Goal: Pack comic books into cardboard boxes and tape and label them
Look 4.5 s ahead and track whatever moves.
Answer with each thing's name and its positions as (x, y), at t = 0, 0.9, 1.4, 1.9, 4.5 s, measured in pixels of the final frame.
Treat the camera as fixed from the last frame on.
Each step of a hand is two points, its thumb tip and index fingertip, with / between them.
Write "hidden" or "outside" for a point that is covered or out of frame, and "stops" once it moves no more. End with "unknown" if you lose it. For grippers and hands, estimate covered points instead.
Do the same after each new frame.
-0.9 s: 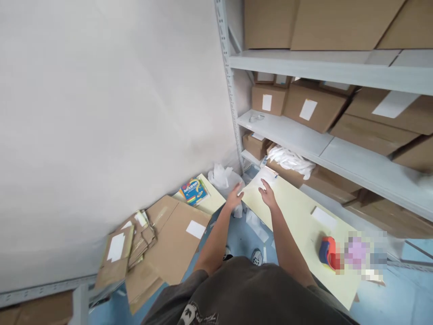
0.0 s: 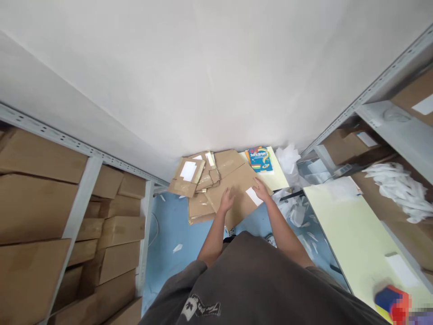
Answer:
cardboard box with white labels: (235, 185) (239, 187) (250, 173) (291, 173) (382, 226)
left hand: (234, 196)/(232, 187) (229, 207)/(222, 198) (238, 197)/(233, 187) (254, 163)/(245, 149) (404, 185)/(396, 183)

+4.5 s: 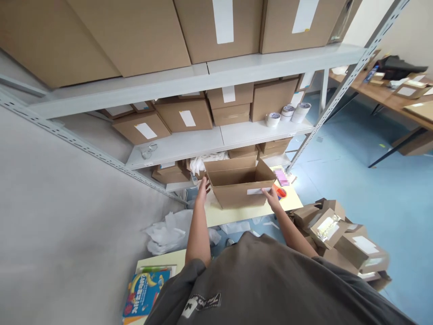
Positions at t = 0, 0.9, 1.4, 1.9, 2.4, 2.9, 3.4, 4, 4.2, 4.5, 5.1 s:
cardboard box with white labels: (239, 183) (237, 186) (234, 187) (233, 190) (228, 196) (229, 197) (245, 199) (262, 209) (262, 202) (259, 199) (259, 194)
left hand: (207, 177)/(207, 174) (211, 183)/(212, 182) (216, 186)/(199, 176) (214, 180)/(212, 177) (215, 191)/(212, 188) (216, 189)/(214, 187) (219, 190)/(216, 188) (227, 200)/(225, 200) (229, 193)/(224, 196) (230, 193)/(218, 193) (229, 193)/(218, 192)
right hand: (261, 190)/(262, 182) (254, 187)/(255, 172) (253, 183)/(261, 174) (253, 183)/(257, 174) (257, 187)/(258, 186) (259, 189)/(261, 190) (262, 185)/(262, 183) (265, 195)/(265, 193) (265, 188)/(264, 187) (276, 185)/(273, 184) (275, 194)/(275, 192)

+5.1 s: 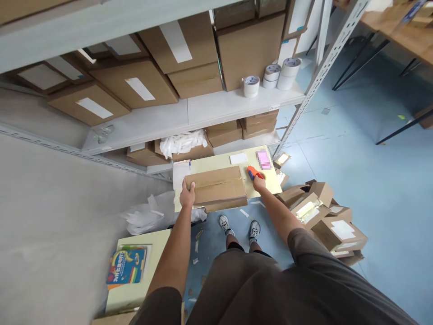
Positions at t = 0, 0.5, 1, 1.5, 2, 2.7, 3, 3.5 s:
cardboard box with white labels: (216, 188) (209, 196) (192, 203) (188, 214) (188, 214) (188, 214) (193, 214) (203, 210)
orange and blue tape dispenser: (255, 174) (227, 172) (222, 180) (217, 181) (214, 182) (211, 184) (211, 184) (216, 184)
left hand: (193, 182)/(183, 180) (196, 180)/(187, 178) (194, 178)/(184, 174) (197, 177)/(201, 181) (183, 185)/(188, 189) (200, 190)/(195, 186) (202, 197)/(199, 182) (204, 197)/(199, 182)
right hand: (251, 180)/(252, 178) (226, 177)/(233, 177) (216, 187)/(225, 185) (211, 188)/(223, 185) (208, 188)/(219, 185) (207, 191)/(217, 186) (207, 189)/(217, 186) (210, 189)/(221, 184)

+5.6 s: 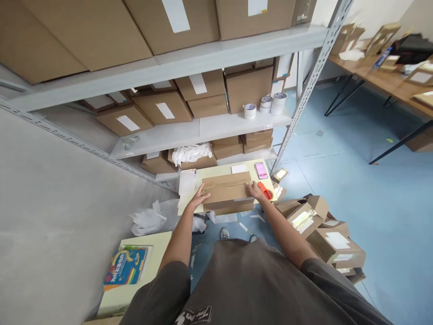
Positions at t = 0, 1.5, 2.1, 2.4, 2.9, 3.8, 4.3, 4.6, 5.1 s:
cardboard box with white labels: (228, 192) (223, 188) (220, 178) (218, 178) (218, 176) (222, 176) stops
right hand: (245, 182)/(248, 181) (238, 192)/(244, 189) (240, 192)/(242, 179) (248, 178)/(248, 168) unknown

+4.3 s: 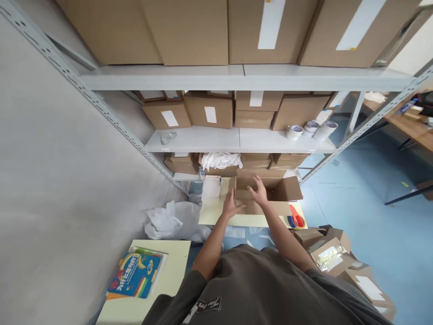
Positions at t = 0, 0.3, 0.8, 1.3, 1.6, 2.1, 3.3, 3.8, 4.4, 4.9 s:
comic book stack with white paper: (211, 187) (211, 187) (211, 187) (204, 186) (196, 176) (233, 169) (254, 193) hidden hidden hidden
cardboard box with white labels: (262, 191) (263, 191) (263, 191) (263, 191) (263, 191) (263, 191) (259, 189) (259, 191) (252, 193) (253, 195)
left hand: (244, 205)/(232, 188) (216, 187)/(214, 182) (208, 190)/(206, 187) (198, 189)/(197, 188) (190, 179)/(188, 178) (228, 174)/(223, 170) (234, 190)/(225, 182) (244, 201)/(243, 200) (239, 195)/(227, 181) (242, 184)/(239, 183)
right hand: (249, 186)/(253, 177) (220, 178)/(222, 171) (212, 191)/(216, 186) (208, 185)/(210, 182) (203, 176)/(204, 173) unknown

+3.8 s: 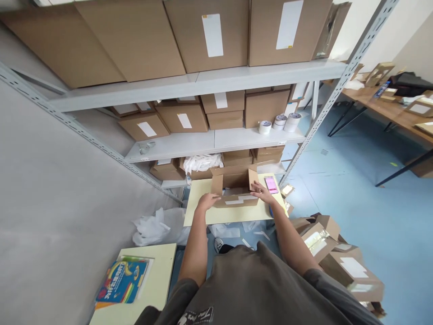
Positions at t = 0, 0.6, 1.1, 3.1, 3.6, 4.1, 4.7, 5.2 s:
orange and blue tape dispenser: (274, 210) (274, 210) (274, 210) (228, 178) (228, 183) (228, 183) (238, 181) (234, 183)
left hand: (220, 199)/(219, 198) (216, 194)/(203, 183) (217, 183)/(216, 183) (215, 187)/(209, 187) (215, 180)/(217, 180) (221, 178)/(223, 181) (199, 180)/(201, 184) (201, 187)/(202, 191)
right hand: (251, 194)/(250, 186) (246, 189)/(252, 180) (245, 189)/(251, 179) (230, 180)/(236, 182) (229, 185)/(235, 185) (229, 184)/(236, 185) (238, 182)/(247, 183) (232, 183)/(241, 185)

